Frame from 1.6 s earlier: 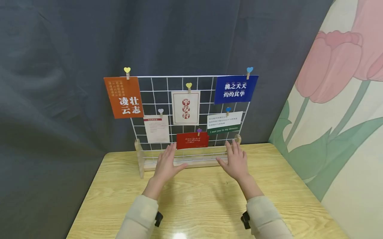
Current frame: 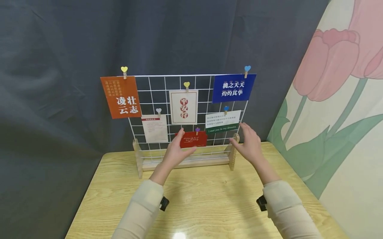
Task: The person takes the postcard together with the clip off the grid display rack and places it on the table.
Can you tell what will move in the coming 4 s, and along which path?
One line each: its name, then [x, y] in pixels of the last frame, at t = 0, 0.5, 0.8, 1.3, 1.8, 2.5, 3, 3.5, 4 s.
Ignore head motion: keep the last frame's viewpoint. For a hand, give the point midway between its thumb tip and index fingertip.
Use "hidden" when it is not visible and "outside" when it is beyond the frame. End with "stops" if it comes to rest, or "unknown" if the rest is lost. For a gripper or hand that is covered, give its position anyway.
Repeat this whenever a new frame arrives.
left hand: [193, 137] [200, 130] [202, 128] [204, 123] [206, 120] [210, 110] [211, 104] [214, 99] [217, 96]
right hand: [240, 131] [245, 123] [248, 119] [255, 110] [259, 102] [266, 87] [265, 77] [261, 67] [253, 66]

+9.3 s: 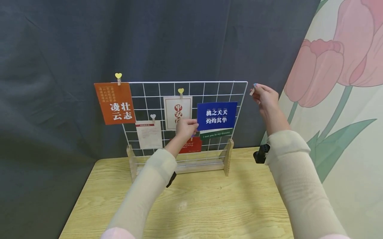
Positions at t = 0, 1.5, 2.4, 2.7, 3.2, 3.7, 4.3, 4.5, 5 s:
blue postcard with white Chinese characters: [217, 116] [204, 129] [195, 138] [193, 140] [191, 146] [186, 151] [177, 159] [173, 162] [166, 169]
wooden clip with light blue heart: [253, 90] [248, 114] [246, 125] [245, 128] [242, 135] [241, 144] [244, 153] [244, 156] [247, 163]
left hand: [203, 123] [191, 136] [182, 144] [180, 147] [178, 153] [174, 158] [165, 166] [161, 170] [153, 178]
right hand: [258, 85] [253, 110] [251, 121] [250, 125] [247, 132] [246, 141] [248, 150] [248, 153] [250, 160]

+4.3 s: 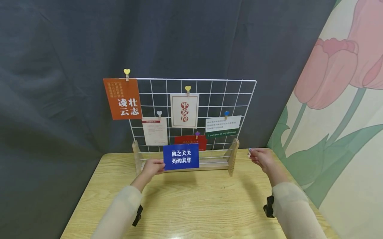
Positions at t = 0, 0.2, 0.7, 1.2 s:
blue postcard with white Chinese characters: [181, 157] [178, 159] [170, 166] [160, 170]
wooden clip with light blue heart: [250, 153] [250, 157] [252, 164] [251, 172]
left hand: [170, 163] [165, 167] [157, 174] [147, 178]
right hand: [254, 151] [254, 154] [256, 161] [255, 168]

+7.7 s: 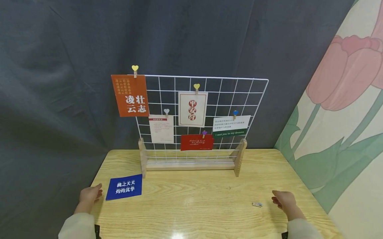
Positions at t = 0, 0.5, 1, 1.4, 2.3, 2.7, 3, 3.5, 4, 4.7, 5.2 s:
left hand: [103, 186] [104, 179] [104, 171] [104, 164] [105, 146] [106, 140] [107, 134] [108, 127] [109, 119] [115, 115] [117, 113]
right hand: [279, 193] [283, 186] [284, 178] [289, 170] [291, 148] [291, 137] [289, 131] [290, 121] [289, 113] [285, 104] [281, 98]

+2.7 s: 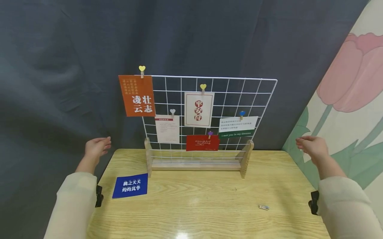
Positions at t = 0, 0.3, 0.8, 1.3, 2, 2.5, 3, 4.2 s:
left hand: [113, 139] [115, 134] [115, 126] [116, 119] [122, 115] [124, 113] [127, 111] unknown
right hand: [300, 139] [299, 133] [300, 123] [299, 115] [294, 105] [291, 98] [287, 91] unknown

